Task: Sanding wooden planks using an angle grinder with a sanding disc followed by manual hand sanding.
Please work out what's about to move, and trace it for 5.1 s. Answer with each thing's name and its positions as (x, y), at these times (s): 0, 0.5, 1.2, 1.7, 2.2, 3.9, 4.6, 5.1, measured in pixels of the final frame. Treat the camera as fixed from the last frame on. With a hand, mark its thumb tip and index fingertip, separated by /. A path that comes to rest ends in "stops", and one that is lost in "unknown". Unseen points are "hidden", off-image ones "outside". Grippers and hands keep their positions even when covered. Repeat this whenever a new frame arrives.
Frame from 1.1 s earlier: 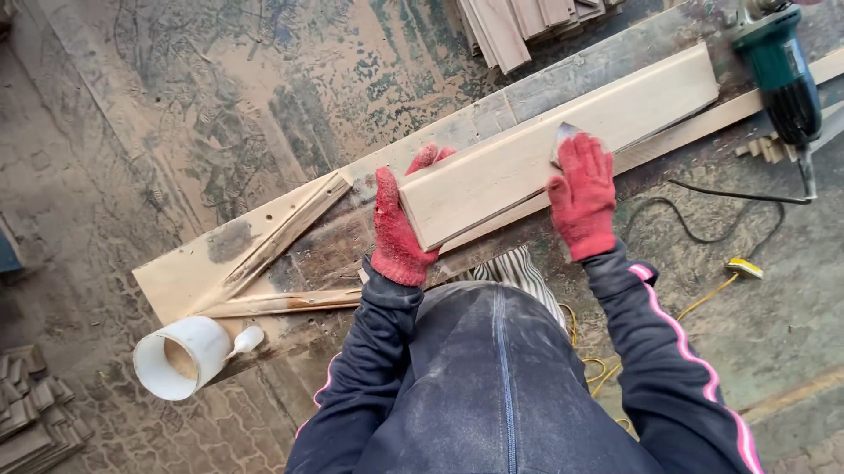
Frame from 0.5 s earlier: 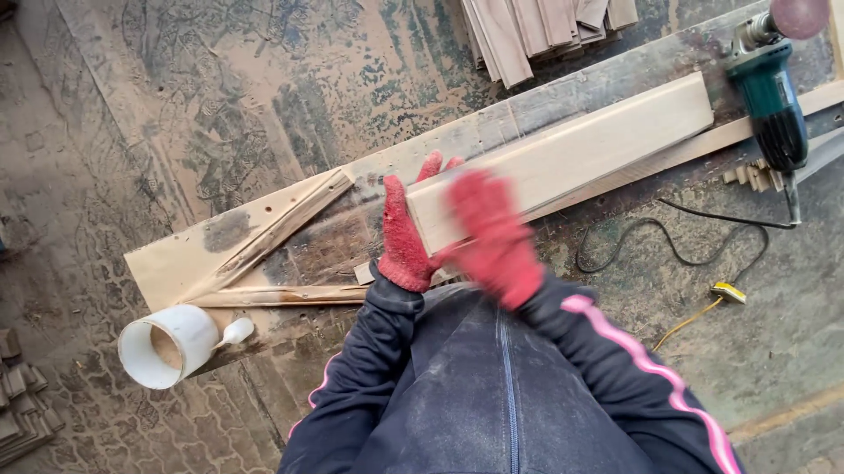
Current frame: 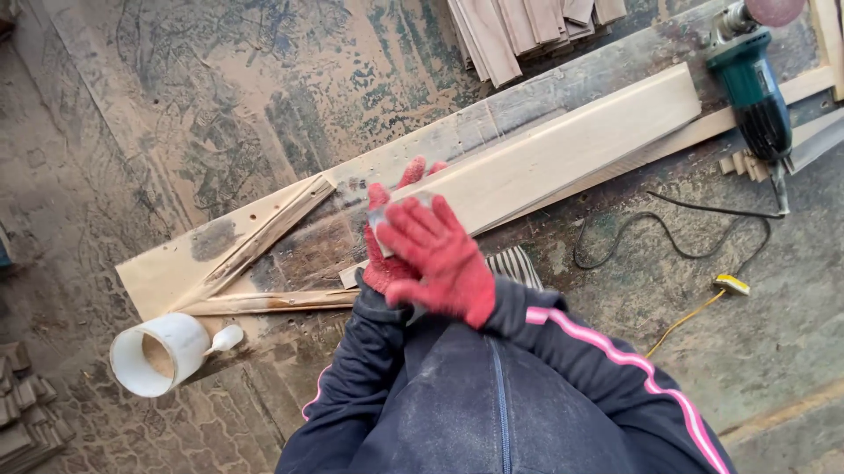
pale wooden plank: (538, 161) (551, 157) (553, 154) (560, 146) (563, 150) (494, 182) (512, 165) (496, 175)
small grey sandpaper piece: (397, 213) (463, 209) (533, 187) (581, 147) (555, 126) (631, 84) (521, 162) (473, 184)
left hand: (369, 188)/(415, 159) (364, 187)/(413, 165) (415, 188)/(414, 170) (415, 185)/(423, 169) (378, 193)/(427, 178) (374, 253)/(361, 243) (395, 229)/(370, 227) (370, 245)/(362, 239)
right hand: (385, 289)/(387, 223) (469, 288)/(471, 205) (522, 210)/(531, 177) (567, 167)/(562, 161) (528, 170)/(535, 130) (594, 115)/(615, 87) (515, 200)/(519, 159) (487, 214)/(480, 178)

